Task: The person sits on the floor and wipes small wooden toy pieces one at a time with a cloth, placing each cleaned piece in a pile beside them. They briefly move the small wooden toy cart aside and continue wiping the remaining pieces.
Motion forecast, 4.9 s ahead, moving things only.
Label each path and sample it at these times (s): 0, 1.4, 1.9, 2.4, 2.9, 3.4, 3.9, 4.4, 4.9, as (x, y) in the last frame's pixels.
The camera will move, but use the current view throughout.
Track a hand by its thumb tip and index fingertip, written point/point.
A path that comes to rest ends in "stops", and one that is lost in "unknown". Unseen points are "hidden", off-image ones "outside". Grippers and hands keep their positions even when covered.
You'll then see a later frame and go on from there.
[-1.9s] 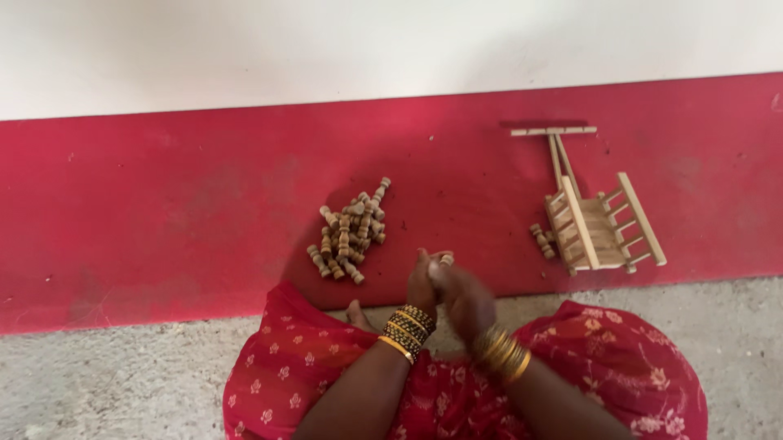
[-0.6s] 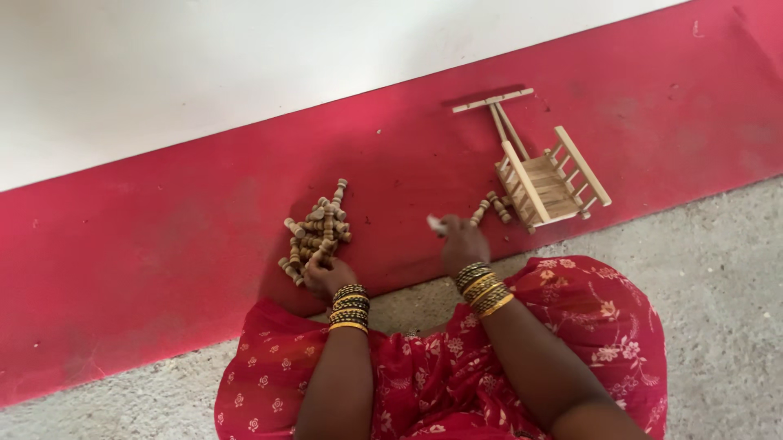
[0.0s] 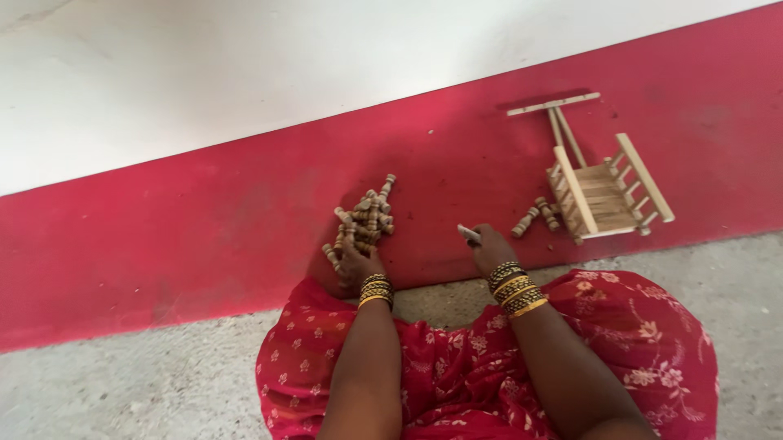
small grey cloth: (469, 233) (464, 227) (457, 241) (446, 256) (466, 242) (434, 271) (457, 247) (462, 248) (464, 243)
turned wooden peg: hidden (423, 247) (457, 256) (457, 251) (454, 264) (445, 261) (453, 261) (464, 251) (464, 253)
left hand: (375, 249)/(342, 239) (405, 235)/(427, 231) (429, 233)/(468, 236) (428, 237)/(465, 238) (428, 241)/(466, 244) (418, 244)/(456, 245) (428, 238)/(467, 243) (436, 235)/(472, 238) (439, 233)/(476, 235)
right hand: (472, 241)/(475, 233) (463, 237)/(463, 226) (459, 248)/(456, 249) (454, 252)/(452, 244) (458, 252)/(462, 251) (442, 263)/(445, 257) (457, 257)/(461, 254) (464, 253)/(466, 251) (469, 252)/(474, 247)

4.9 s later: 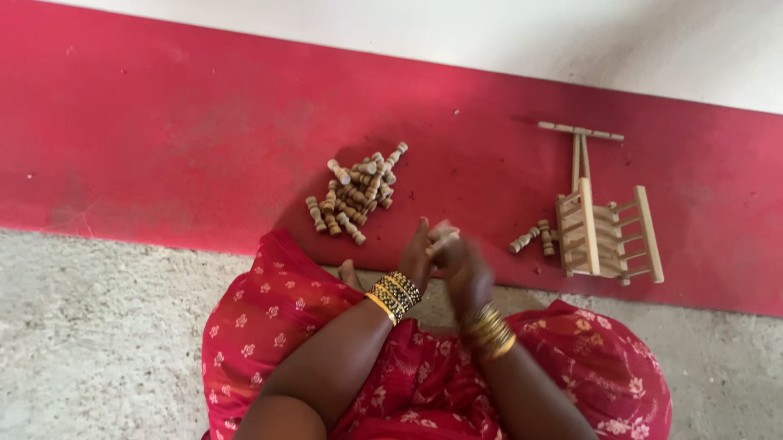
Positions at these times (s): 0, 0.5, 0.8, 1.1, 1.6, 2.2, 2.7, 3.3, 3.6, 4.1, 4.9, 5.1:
small grey cloth: (444, 236) (463, 233) (468, 229) (463, 234) (437, 248) (478, 229) (489, 233) (556, 234) (539, 227) (477, 223) (447, 233) (422, 241)
turned wooden peg: (438, 246) (441, 248) (444, 246) (443, 247) (446, 245) (463, 249) (464, 238) (533, 240) stops
turned wooden peg: (351, 229) (351, 229) (351, 229) (351, 229) (351, 229) (351, 229) (351, 229) (344, 223) (372, 228) (421, 237) (432, 247) (439, 238)
left hand: (421, 218)/(454, 231) (422, 219)/(457, 233) (423, 220)/(455, 234) (424, 220)/(455, 234) (422, 221)/(455, 232) (459, 240)/(463, 246) (430, 220)/(424, 222) (385, 220)/(352, 209) (373, 230)/(349, 203) (411, 230)/(417, 218) (418, 230)/(435, 227) (414, 224)/(435, 224)
right hand: (447, 247)/(452, 243) (456, 244)/(456, 243) (459, 241)/(462, 240) (450, 245)/(451, 247) (445, 250)/(449, 245) (480, 231)/(473, 233) (482, 230)/(482, 231) (548, 230)/(561, 222) (533, 225)/(541, 222) (474, 223)/(470, 226) (440, 241)/(444, 240) (435, 241)/(439, 235)

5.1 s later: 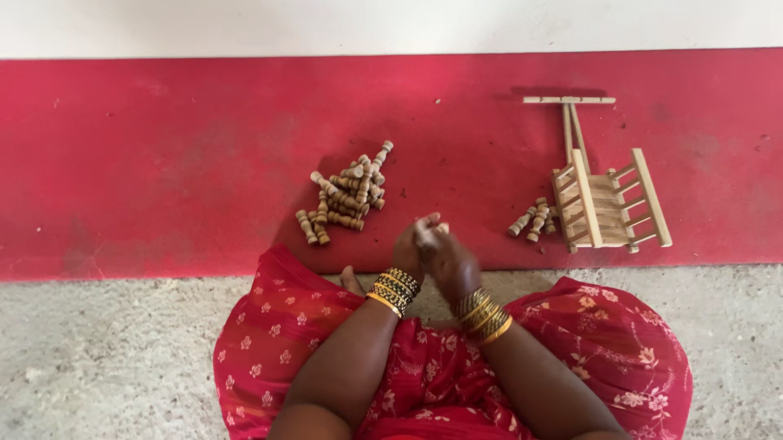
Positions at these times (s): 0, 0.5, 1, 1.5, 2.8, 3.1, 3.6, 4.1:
small grey cloth: (425, 235) (454, 221) (432, 241) (440, 228) (449, 221) (435, 237) (466, 215) (479, 220)
left hand: (415, 218)/(436, 216) (426, 218)/(438, 210) (426, 217)/(439, 211) (425, 220)/(443, 216) (416, 210)/(451, 219) (405, 211)/(449, 219) (411, 214)/(452, 222) (431, 206)/(461, 221)
right hand: (438, 233)/(441, 226) (444, 231)/(446, 228) (443, 236)/(442, 232) (446, 231)/(445, 233) (451, 229)/(450, 227) (446, 231)/(443, 227) (453, 224)/(457, 219) (476, 216)/(481, 214)

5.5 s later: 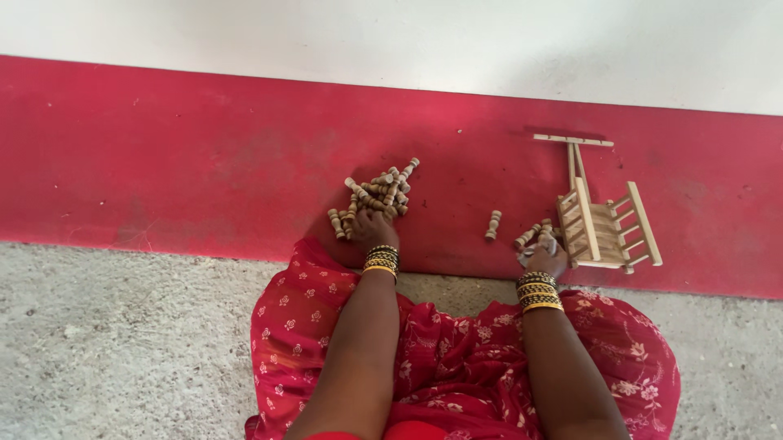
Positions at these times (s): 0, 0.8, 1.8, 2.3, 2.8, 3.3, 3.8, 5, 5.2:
small grey cloth: (536, 251) (476, 245) (438, 244) (466, 231) (481, 230) (499, 233) (472, 229) (492, 248) (483, 269)
turned wooden peg: (493, 225) (486, 228) (548, 241) stops
turned wooden peg: hidden (413, 218) (443, 230) (449, 247) (458, 247) (460, 242) (454, 246) (460, 241) (472, 251)
left hand: (391, 215)/(381, 215) (412, 219)/(414, 201) (411, 212)/(451, 223) (422, 217)/(459, 230) (437, 219)/(467, 234) (455, 225)/(471, 235) (446, 227)/(468, 243) (456, 237)/(456, 218) (460, 247)/(461, 234)
right hand: (540, 239)/(552, 234) (473, 247)/(473, 230) (443, 231)/(446, 232) (460, 229)/(461, 229) (478, 232)/(478, 225) (496, 225)/(501, 222) (469, 229)/(472, 229) (494, 241)/(484, 243) (489, 254)/(474, 252)

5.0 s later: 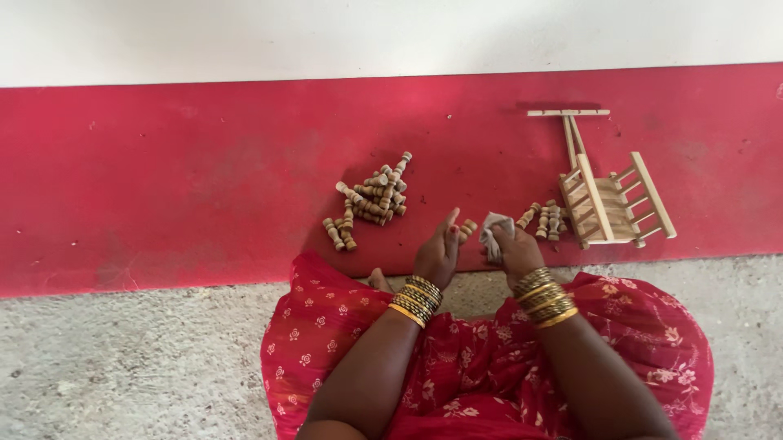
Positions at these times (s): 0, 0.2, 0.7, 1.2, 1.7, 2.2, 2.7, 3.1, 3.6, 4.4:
small grey cloth: (494, 233) (489, 257) (534, 244) (516, 237) (511, 232) (460, 232) (468, 233) (455, 256) (478, 230) (485, 231)
turned wooden peg: (464, 233) (476, 241) (548, 219) (542, 221) (535, 224) (527, 227) stops
turned wooden peg: hidden hidden hidden hidden (404, 211) (451, 232) (449, 250) (456, 240) (458, 252) (467, 247)
left hand: (458, 228)/(454, 208) (462, 237)/(461, 222) (401, 231)/(383, 199) (373, 213)/(372, 202) (397, 193)/(399, 190) (438, 217)/(460, 223) (420, 215)/(462, 228) (421, 217)/(463, 227) (426, 218)/(467, 234) (464, 232)/(469, 224)
right hand: (496, 225)/(486, 229) (493, 241)/(477, 240) (542, 221)/(557, 218) (520, 234)/(522, 218) (505, 226)/(520, 212) (461, 233)/(462, 228) (463, 233)/(460, 244) (466, 240)/(465, 241) (469, 237)/(470, 243) (484, 224)/(484, 225)

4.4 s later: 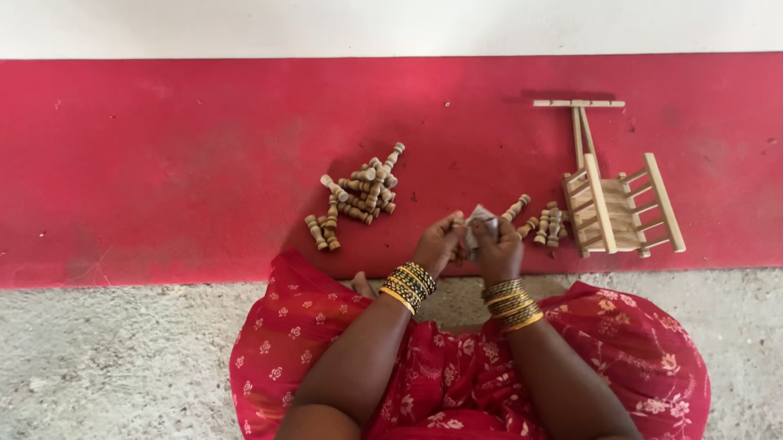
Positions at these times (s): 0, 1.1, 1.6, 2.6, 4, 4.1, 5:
small grey cloth: (481, 227) (475, 248) (501, 243) (478, 247) (461, 240) (457, 244) (453, 251)
turned wooden peg: (461, 242) (441, 233) (520, 218) stops
turned wooden peg: (355, 213) (355, 213) (355, 213) hidden (441, 254) stops
left hand: (459, 226)/(465, 217) (431, 210)/(443, 207) (452, 213)/(446, 205) (384, 216)/(365, 204) (434, 225)/(445, 212) (437, 225)/(448, 212) (429, 220)/(452, 218)
right hand: (480, 220)/(480, 220) (470, 237)/(470, 229) (498, 221)/(507, 231) (472, 229)/(476, 227) (456, 238)/(449, 239) (454, 240)/(448, 241) (456, 248)/(451, 250)

